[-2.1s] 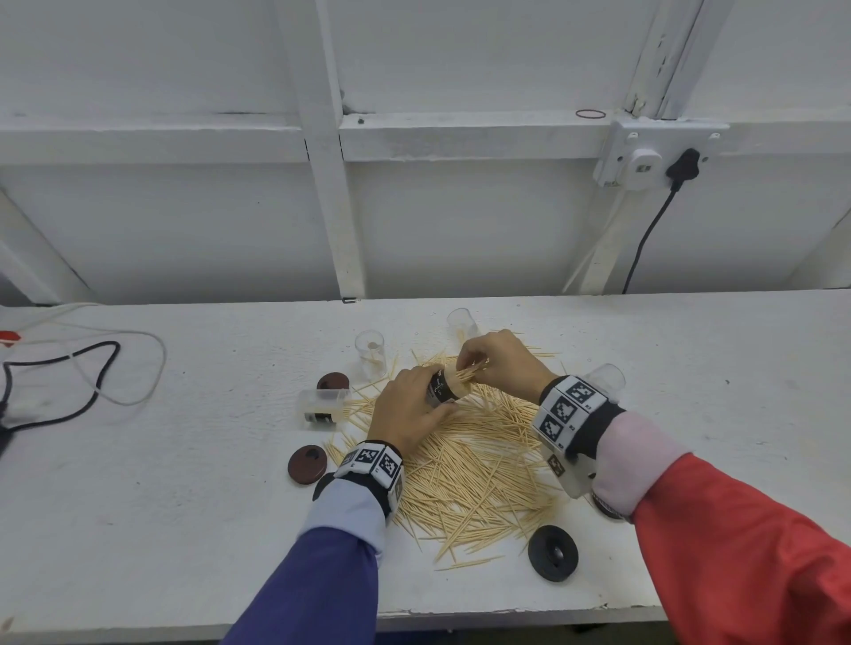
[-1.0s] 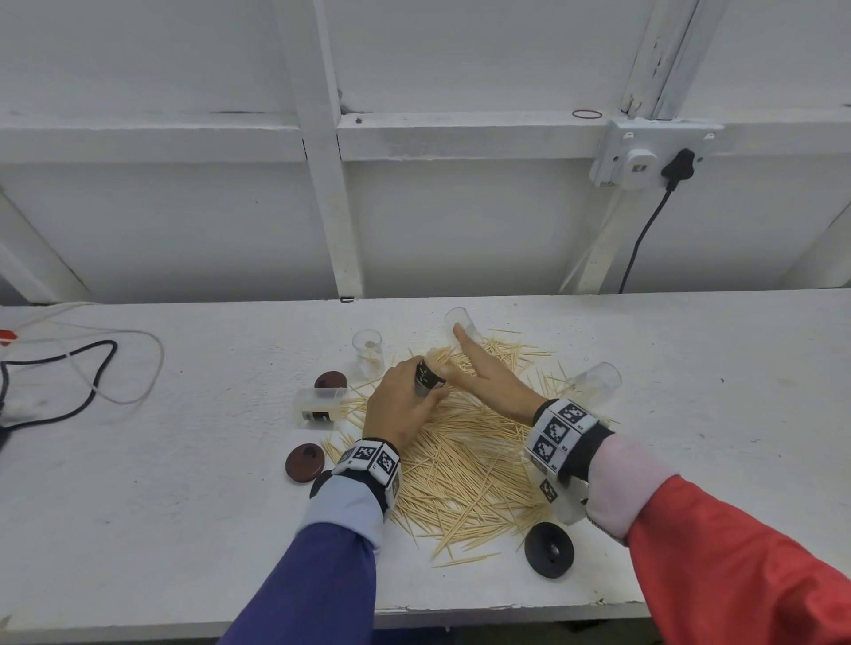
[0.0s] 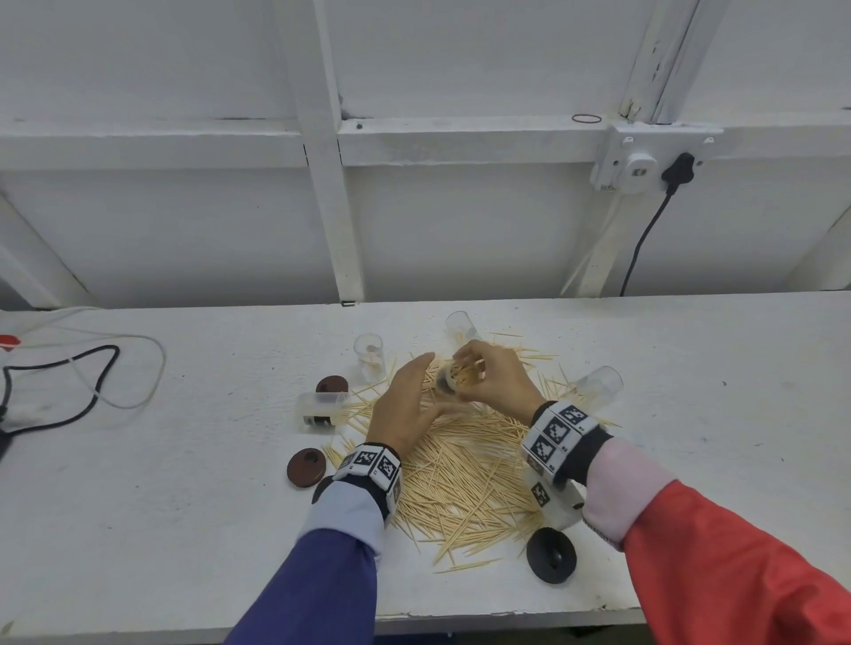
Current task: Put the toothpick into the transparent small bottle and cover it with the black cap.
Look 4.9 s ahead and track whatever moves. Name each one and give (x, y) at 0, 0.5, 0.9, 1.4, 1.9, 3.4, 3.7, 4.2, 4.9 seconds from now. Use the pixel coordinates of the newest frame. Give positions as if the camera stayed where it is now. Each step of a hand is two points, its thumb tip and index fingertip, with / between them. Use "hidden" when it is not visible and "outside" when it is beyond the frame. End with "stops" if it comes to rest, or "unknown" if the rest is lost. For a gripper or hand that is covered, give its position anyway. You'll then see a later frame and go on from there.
small transparent bottle with black label: (452, 379) (441, 383) (440, 383) (438, 387) (432, 386) (425, 382) (426, 384) (428, 388) (428, 391)
left hand: (457, 401)/(431, 353) (450, 398)/(439, 368) (445, 400)/(434, 353) (444, 401)/(437, 355) (438, 399)/(428, 364) (432, 394)/(417, 360) (434, 397)/(420, 361) stops
right hand: (449, 395)/(455, 361) (441, 404)/(445, 353) (445, 401)/(442, 364) (437, 401)/(439, 360) (473, 440)/(474, 415) (471, 393)/(486, 406) (473, 377)/(487, 391) (459, 386)/(469, 399) (464, 369)/(473, 388)

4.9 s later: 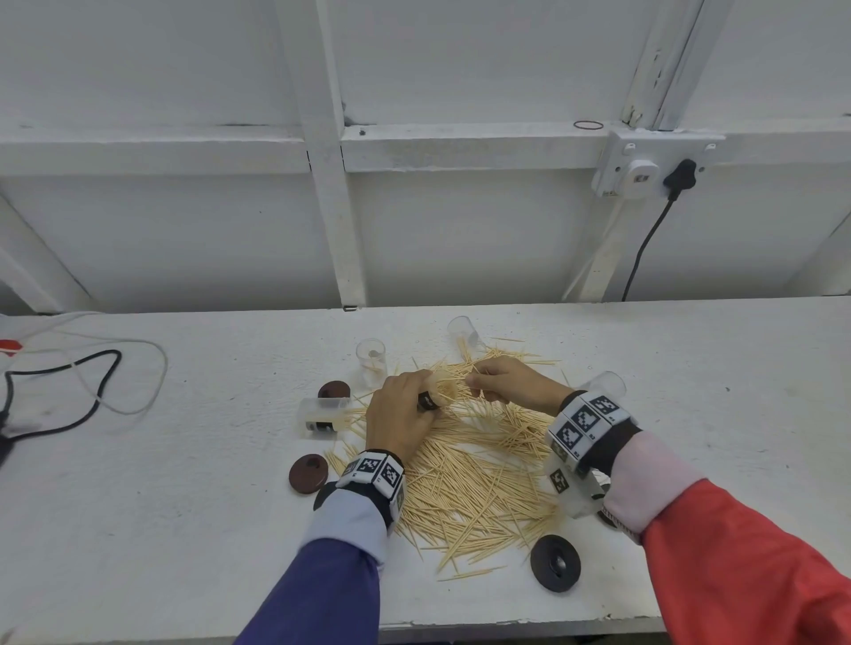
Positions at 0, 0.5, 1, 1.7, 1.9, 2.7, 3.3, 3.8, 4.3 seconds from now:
small transparent bottle with black label: (431, 396) (432, 396) (443, 406) (440, 403) (442, 402) (438, 395) (447, 403) (447, 401) (435, 387)
left hand: (438, 408)/(429, 374) (441, 404)/(428, 372) (449, 419)/(447, 379) (451, 412)/(444, 380) (453, 414)/(446, 381) (454, 406)/(435, 374) (462, 418)/(452, 384) (464, 416)/(450, 384) (454, 399)/(436, 396)
right hand: (467, 375)/(476, 394) (459, 389)/(474, 408) (457, 380)/(472, 397) (465, 383)/(462, 370) (461, 387)/(459, 380) (460, 390)/(464, 382) (459, 382)/(456, 373) (457, 370)/(449, 366) (438, 390)/(441, 347)

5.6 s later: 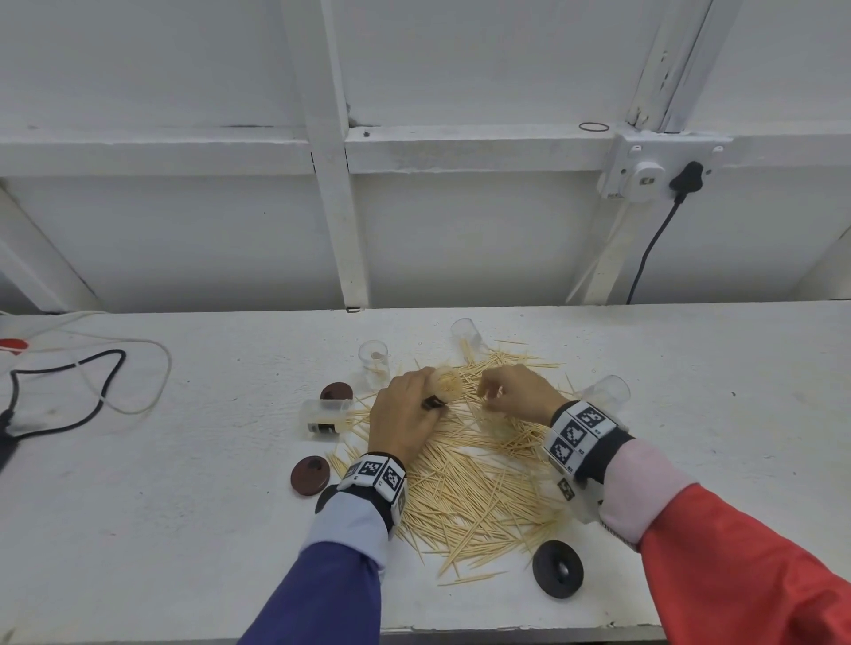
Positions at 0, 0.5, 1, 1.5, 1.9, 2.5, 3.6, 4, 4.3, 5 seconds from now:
small bunch of toothpicks: hidden hidden hidden (468, 405) (472, 376) (458, 377) hidden hidden hidden hidden
left hand: (447, 405)/(433, 371) (450, 409)/(434, 374) (450, 409)/(434, 376) (442, 402)/(426, 370) (446, 403)/(430, 371) (462, 414)/(449, 388) (463, 407)/(449, 378) (468, 413)/(454, 379) (463, 406)/(449, 373) (454, 404)/(427, 369)
right hand: (479, 400)/(478, 394) (474, 447)/(470, 431) (486, 431)/(489, 438) (474, 413)/(474, 413) (476, 382)/(480, 389) (461, 365)/(466, 374) (450, 357)/(443, 348) (461, 366)/(459, 361) (449, 348)/(448, 348) (471, 423)/(473, 425)

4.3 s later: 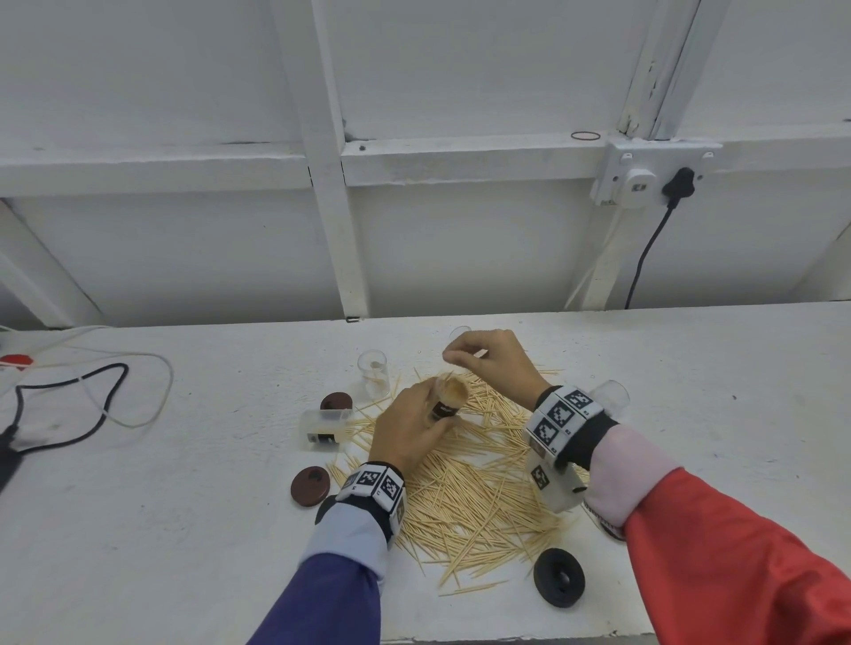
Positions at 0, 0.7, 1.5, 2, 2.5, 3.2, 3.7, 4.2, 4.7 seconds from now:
small transparent bottle with black label: (447, 400) (438, 398) (424, 401) (432, 404) (445, 406) (445, 404) (440, 402) (446, 403) (451, 404)
small bunch of toothpicks: hidden hidden (471, 397) (458, 388) (455, 389) (450, 384) (463, 380) stops
left hand: (462, 414)/(447, 381) (452, 412)/(425, 378) (420, 414)/(414, 377) (435, 412)/(425, 382) (455, 420)/(441, 386) (456, 417)/(435, 381) (455, 412)/(433, 381) (458, 416)/(436, 379) (462, 419)/(445, 381)
right hand: (447, 356)/(446, 356) (470, 431)/(473, 432) (474, 402)/(481, 407) (469, 374)/(480, 390) (460, 390)/(460, 379) (458, 382)/(454, 376) (445, 400)/(439, 371) (460, 408)/(452, 378) (466, 376)/(466, 370)

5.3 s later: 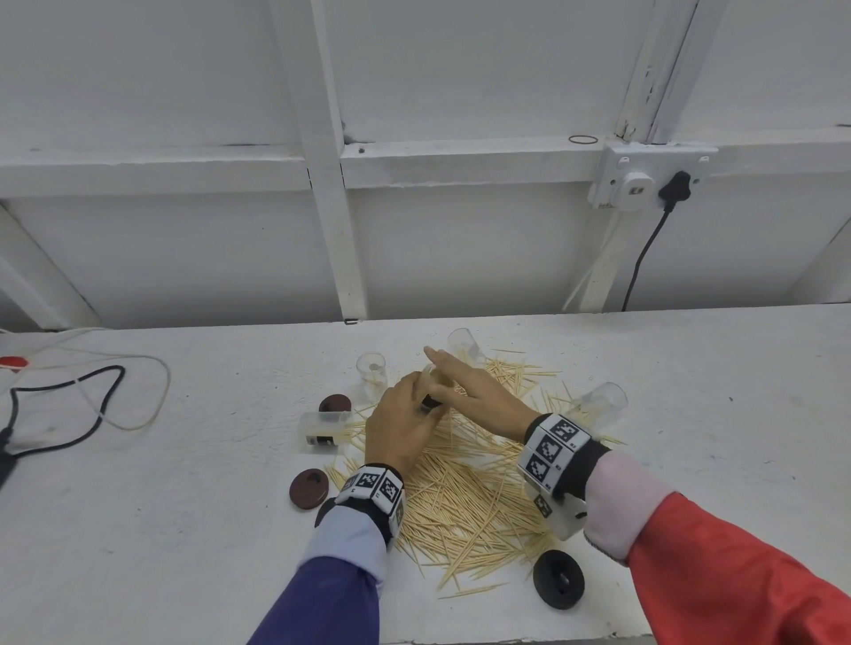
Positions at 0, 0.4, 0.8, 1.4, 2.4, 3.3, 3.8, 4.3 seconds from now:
small transparent bottle with black label: (431, 394) (448, 382) (437, 392) (441, 392) (447, 389) (445, 400) (483, 408) (492, 418)
round black cap: hidden hidden (681, 504) (681, 504) (681, 504) (681, 504) (689, 515) (572, 419)
left hand: (447, 401)/(423, 376) (440, 404)/(416, 359) (444, 410)/(428, 369) (439, 408)/(429, 371) (452, 412)/(433, 365) (463, 419)/(445, 383) (504, 428)/(484, 389) (510, 444)/(496, 404)
right hand: (429, 386)/(427, 349) (436, 404)/(439, 367) (437, 417)/(430, 366) (440, 414)/(432, 361) (443, 410)/(439, 370) (586, 472)/(593, 458) (667, 535)/(648, 488) (549, 437)/(530, 399)

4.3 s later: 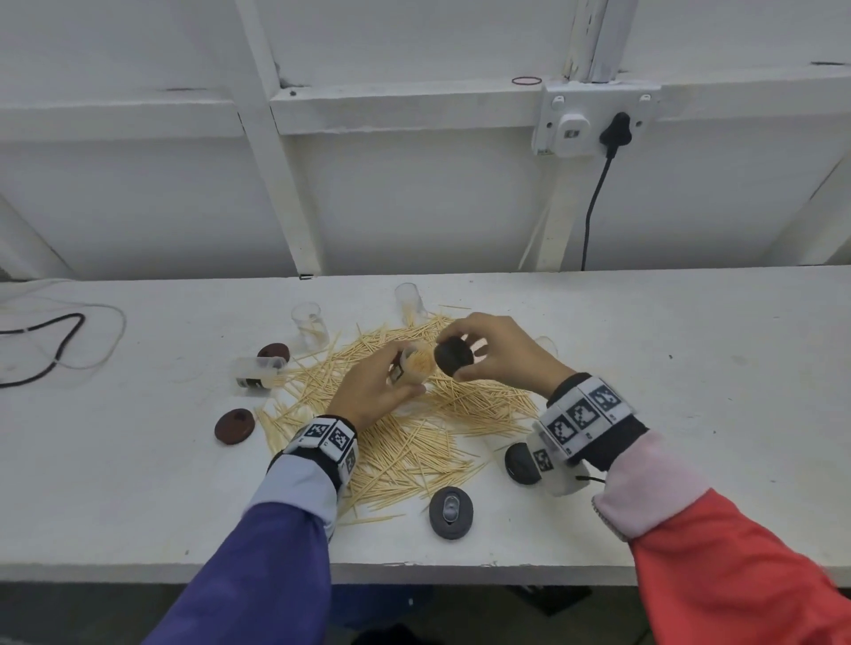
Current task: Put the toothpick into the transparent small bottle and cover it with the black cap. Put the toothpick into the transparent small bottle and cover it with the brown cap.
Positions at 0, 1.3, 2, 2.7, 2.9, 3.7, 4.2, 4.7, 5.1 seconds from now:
small transparent bottle with black label: (412, 364) (412, 361) (414, 362) (576, 356) (611, 363) stops
round black cap: (453, 355) (421, 349) (426, 352) (590, 336) (620, 343) (620, 353) stops
small empty transparent bottle: (543, 351) (543, 351) (543, 351) (543, 351) (543, 351) (540, 353) (427, 359) (363, 361) (375, 366)
left hand: (427, 389)/(418, 352) (428, 382)/(416, 354) (432, 385)/(417, 354) (416, 371)/(415, 351) (414, 369)/(415, 354) (413, 371)/(415, 357) (410, 381)/(401, 338) (372, 375)/(368, 340) (385, 375)/(378, 342)
right hand: (456, 381)/(440, 343) (411, 363)/(412, 341) (407, 372)/(412, 346) (581, 351)/(574, 327) (608, 358)/(600, 337) (553, 354)/(531, 333) (425, 364)/(428, 335) (427, 394)/(436, 347) (438, 411)/(448, 373)

